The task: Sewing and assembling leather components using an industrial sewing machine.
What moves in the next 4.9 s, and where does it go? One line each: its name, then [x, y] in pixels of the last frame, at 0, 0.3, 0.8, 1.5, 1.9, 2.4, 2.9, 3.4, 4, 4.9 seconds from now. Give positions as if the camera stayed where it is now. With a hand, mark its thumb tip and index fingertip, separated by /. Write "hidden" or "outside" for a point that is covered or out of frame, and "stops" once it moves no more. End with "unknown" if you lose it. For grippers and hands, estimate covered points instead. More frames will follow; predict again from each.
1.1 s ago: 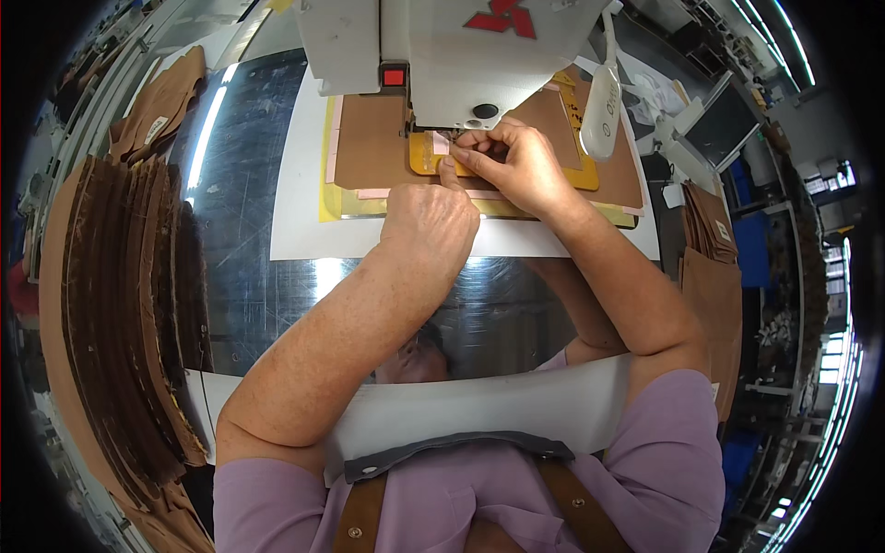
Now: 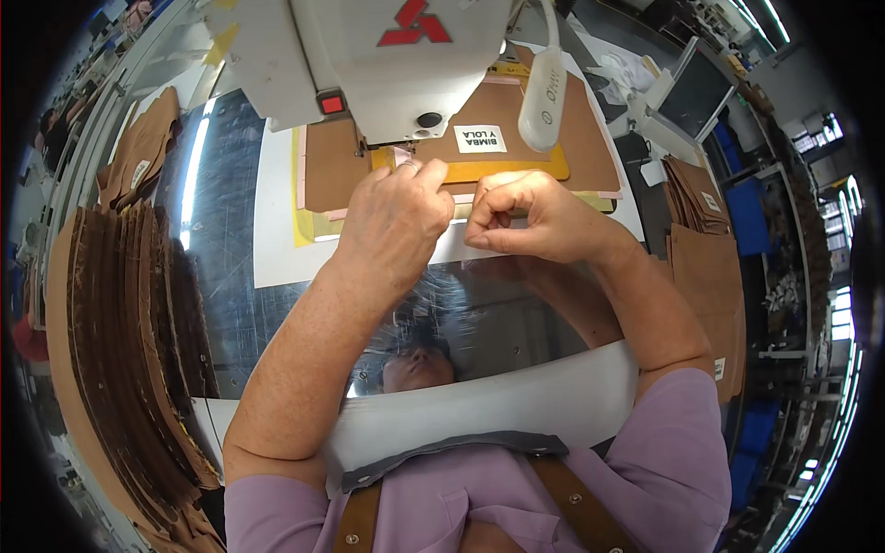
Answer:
yellow sewing template holding brown leather panel: [470, 122] [470, 122] [470, 122] [470, 122] [470, 122] [470, 122] [453, 131] [453, 133] [454, 139] [451, 140]
left hand: [436, 203]/[447, 190] [412, 215]/[404, 214] [358, 196]/[343, 189] [329, 211]/[325, 175] [300, 200]/[303, 190] [347, 208]/[356, 164] [379, 219]/[367, 168] [378, 224]/[373, 173] [440, 241]/[414, 179] [459, 238]/[418, 166]
right hand: [479, 247]/[483, 244] [580, 139]/[575, 132] [679, 115]/[707, 110] [674, 112]/[702, 102] [685, 114]/[707, 106] [612, 92]/[612, 78] [420, 140]/[412, 122] [418, 145]/[412, 113] [415, 147]/[407, 114] [410, 150]/[403, 104]

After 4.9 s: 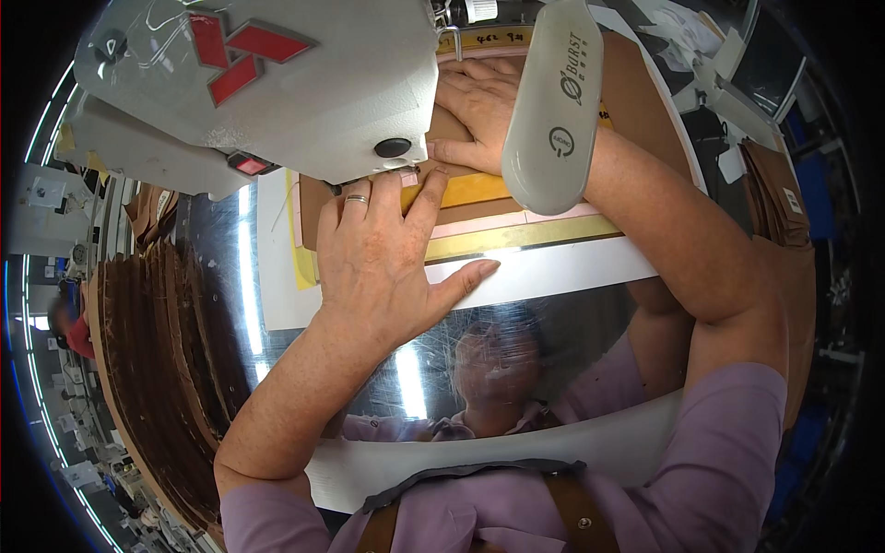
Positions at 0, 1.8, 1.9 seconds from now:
yellow sewing template holding brown leather panel: [481, 134] [501, 209] [502, 213]
left hand: [490, 267]/[437, 176] [474, 376]/[440, 277] [473, 379]/[441, 280]
right hand: [428, 154]/[418, 94] [457, 203]/[435, 156] [457, 208]/[435, 160]

